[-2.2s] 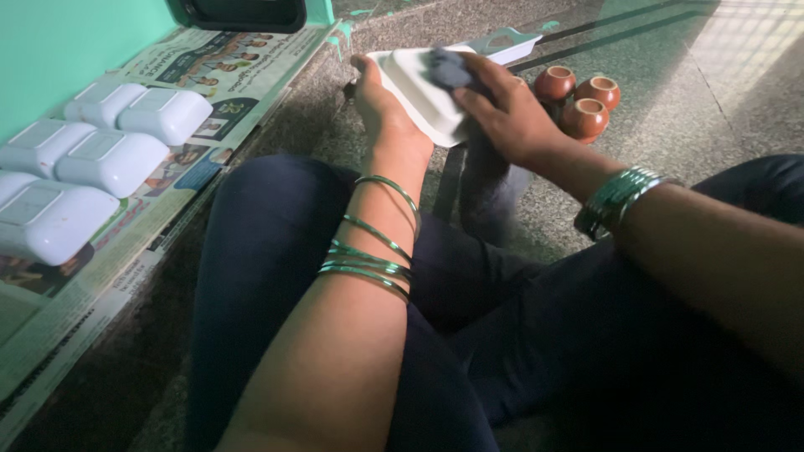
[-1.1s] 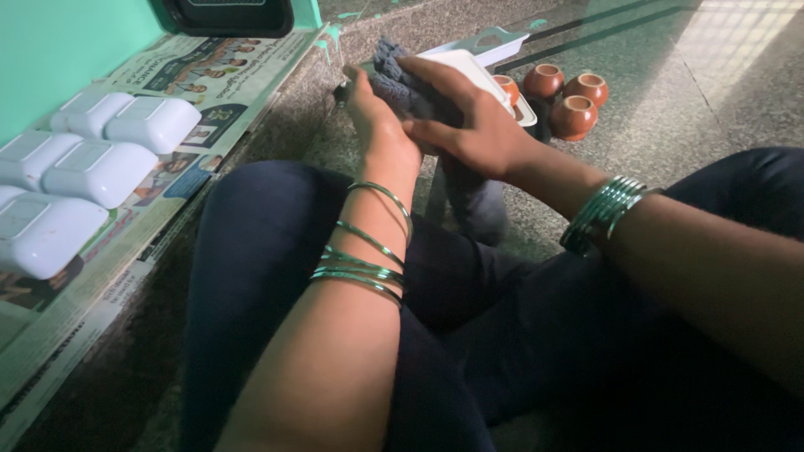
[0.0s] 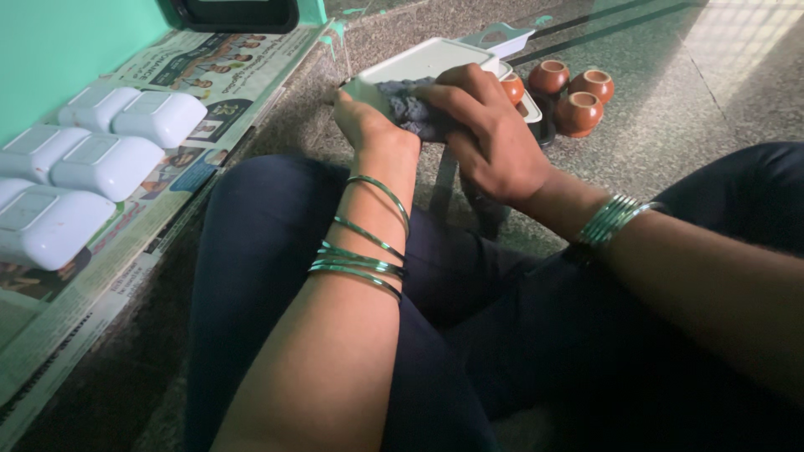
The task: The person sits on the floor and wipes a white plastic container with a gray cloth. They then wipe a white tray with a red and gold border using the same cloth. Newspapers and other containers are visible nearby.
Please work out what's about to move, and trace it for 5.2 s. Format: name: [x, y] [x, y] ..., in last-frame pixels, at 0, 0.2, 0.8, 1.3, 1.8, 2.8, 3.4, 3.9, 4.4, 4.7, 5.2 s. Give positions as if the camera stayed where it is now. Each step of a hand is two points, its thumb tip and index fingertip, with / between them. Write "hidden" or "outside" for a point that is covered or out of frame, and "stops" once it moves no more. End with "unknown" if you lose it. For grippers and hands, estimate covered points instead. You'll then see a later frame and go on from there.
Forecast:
white rectangular plastic tray: [425, 73] [432, 80] [456, 103] [450, 99] [456, 87] [457, 104] [453, 109] [462, 111] [461, 107] [469, 97] [452, 91]
gray cloth: [442, 128] [452, 124] [515, 125] [503, 144] [512, 131] [520, 124] [529, 118] [516, 126] [500, 147] [511, 138] [479, 134]
left hand: [338, 90]/[378, 64] [343, 94]/[375, 66] [366, 65]/[414, 68] [364, 60]/[410, 55] [459, 66]/[454, 56] [443, 84]/[445, 78] [429, 70]/[433, 68] [408, 65]/[441, 69] [408, 48]/[459, 55] [402, 42]/[457, 56] [394, 28]/[443, 43]
right hand: [459, 141]/[425, 91] [469, 126]/[465, 67] [507, 77]/[531, 31] [494, 91]/[482, 67] [508, 61]/[509, 53] [519, 80]/[531, 62] [540, 71]/[547, 78] outside/[490, 27] [449, 81]/[474, 36] [486, 58]/[513, 35] [440, 37]/[442, 33]

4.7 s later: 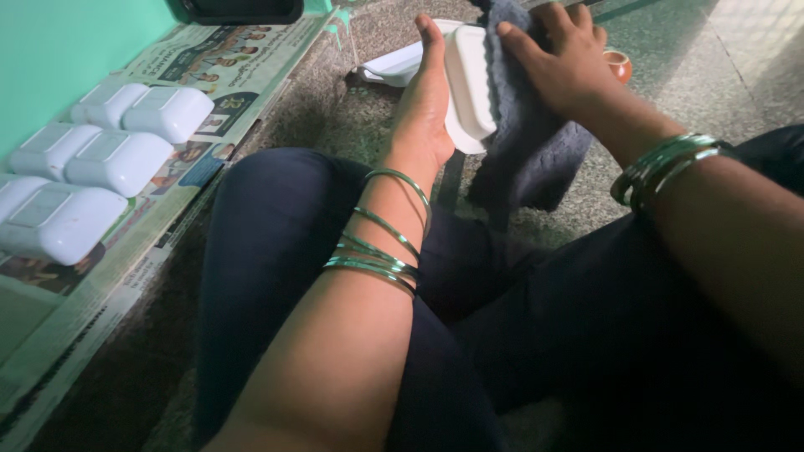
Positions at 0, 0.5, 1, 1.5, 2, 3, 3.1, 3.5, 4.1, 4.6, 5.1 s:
white rectangular plastic tray: [487, 83] [469, 76] [451, 69] hidden hidden [485, 71] [481, 71] [481, 81] [480, 78] [466, 78] [461, 77]
gray cloth: [530, 126] [497, 121] [458, 101] [479, 139] [489, 141] [526, 116] [530, 113] [525, 130] [538, 133] [524, 135] [503, 96]
left hand: [419, 24]/[475, 39] [410, 9]/[461, 25] [358, 34]/[416, 24] [396, 14]/[445, 14] [413, 17]/[439, 4] [417, 16]/[463, 22] [416, 21]/[453, 27] [406, 27]/[459, 31] [399, 38]/[451, 36] [374, 50]/[424, 41] [383, 48]/[427, 36]
right hand: [507, 41]/[535, 16] [459, 18]/[461, 15] [445, 98]/[437, 60] [443, 82]/[425, 34] [448, 58]/[445, 40] unknown

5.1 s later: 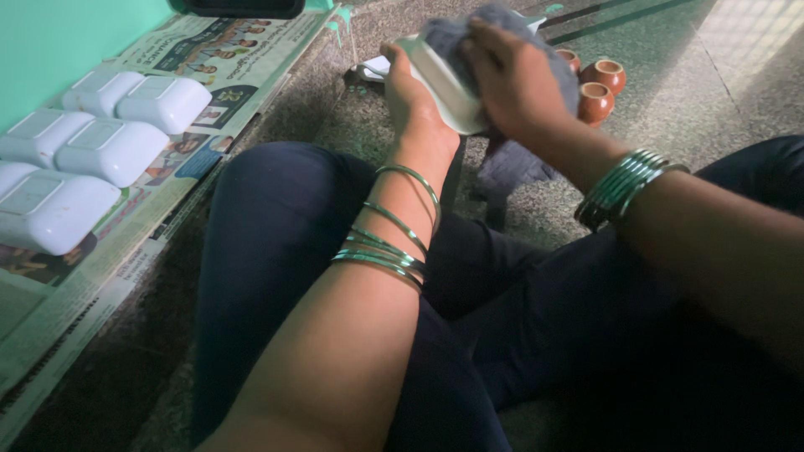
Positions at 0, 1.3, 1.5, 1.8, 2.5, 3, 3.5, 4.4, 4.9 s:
white rectangular plastic tray: [460, 82] [447, 85] [452, 88] [465, 82] [480, 86] [468, 87] [469, 83] [489, 86] [490, 88]
gray cloth: [502, 100] [484, 132] [496, 139] [513, 105] [654, 26] [509, 75] [523, 82] [563, 94] [553, 102]
left hand: [385, 50]/[428, 40] [383, 70]/[421, 49] [392, 64]/[432, 54] [387, 71]/[421, 49] [388, 61]/[431, 43] [396, 66]/[426, 51] [395, 63]/[431, 42] [411, 42]/[461, 46] [409, 45]/[460, 46]
right hand: [472, 50]/[475, 28] [435, 101]/[433, 49] [441, 67]/[455, 37] [498, 40]/outside [540, 33]/[542, 20] [552, 16]/[545, 18] [554, 31]/[564, 24] [555, 29]/[577, 24] [561, 47]/[572, 49]

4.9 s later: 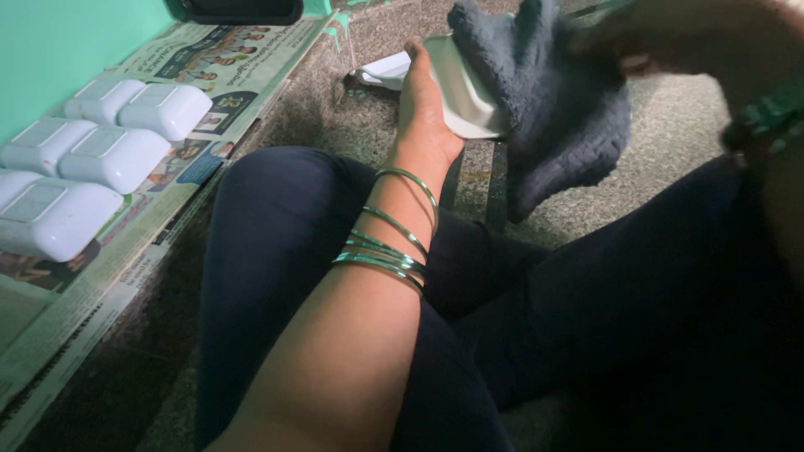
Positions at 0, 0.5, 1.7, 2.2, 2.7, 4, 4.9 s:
white rectangular plastic tray: [490, 85] [488, 88] [484, 82] [484, 87] [483, 87] [467, 69] [467, 79]
gray cloth: [553, 98] [638, 85] [509, 128] [509, 134] [506, 135] hidden [500, 130]
left hand: [407, 42]/[459, 43] [398, 52]/[443, 53] [416, 29]/[467, 36] [452, 25]/[491, 29] [423, 33]/[477, 37] [397, 20]/[447, 6] [399, 43]/[450, 27]
right hand: [561, 43]/[572, 45] [542, 26]/[548, 21] [456, 25]/[478, 10] outside/[487, 6] [457, 21]/[456, 2] unknown

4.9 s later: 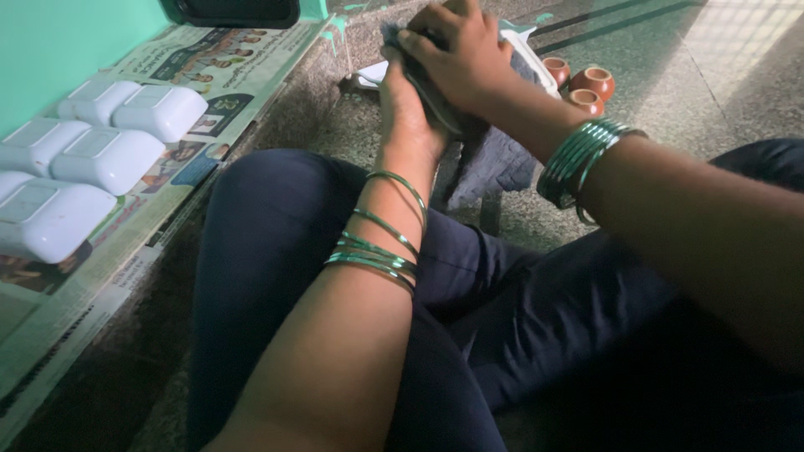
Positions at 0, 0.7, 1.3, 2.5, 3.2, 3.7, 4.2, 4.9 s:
white rectangular plastic tray: [455, 83] [460, 71] [482, 53] [463, 59] [492, 77] [479, 87] [483, 85] [463, 84]
gray cloth: [487, 132] [481, 99] [480, 70] [552, 74] [560, 114] [524, 114] [525, 121] [492, 88]
left hand: [388, 48]/[437, 33] [381, 64]/[409, 45] [378, 71]/[403, 48] [374, 54]/[413, 36] [407, 15]/[453, 28] [417, 24]/[466, 44] [422, 24]/[472, 40] [389, 29]/[431, 27]
right hand: [407, 45]/[415, 34] [421, 94]/[425, 76] [451, 103]/[461, 81] [546, 69]/[561, 59] [566, 40]/outside [485, 41]/[485, 1] [500, 46]/[509, 29] [443, 81]/[426, 49]

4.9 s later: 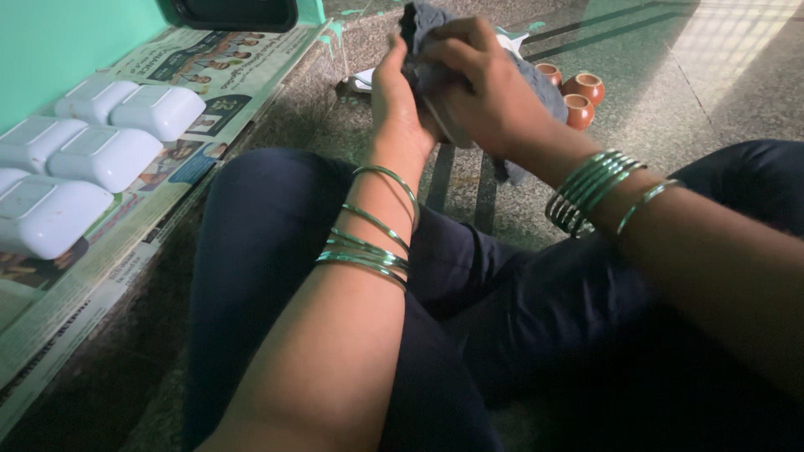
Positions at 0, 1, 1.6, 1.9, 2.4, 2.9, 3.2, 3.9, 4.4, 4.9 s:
white rectangular plastic tray: [462, 90] [460, 85] [472, 88] [460, 90] [431, 74] [469, 80] [469, 80] [436, 62] [430, 61] [453, 52]
gray cloth: [490, 94] [492, 127] [518, 122] [492, 135] [450, 97] [530, 129] [529, 129] [525, 139] [496, 159] [569, 127]
left hand: [389, 35]/[431, 34] [387, 17]/[434, 31] [395, 25]/[436, 16] [390, 30]/[446, 39] [342, 49]/[377, 30] [376, 21]/[431, 30] [374, 21]/[419, 26] [331, 63]/[378, 45] [330, 66]/[380, 45] [342, 43]/[393, 30]
right hand: [442, 87]/[425, 56] [460, 60]/[457, 20] [501, 46]/[493, 41] [449, 56]/[439, 32] [477, 98]/[444, 80] [537, 48]/[542, 17] [549, 49]/[545, 29] [529, 90]/[516, 56] [500, 102]/[463, 99] [569, 81]/[547, 54]

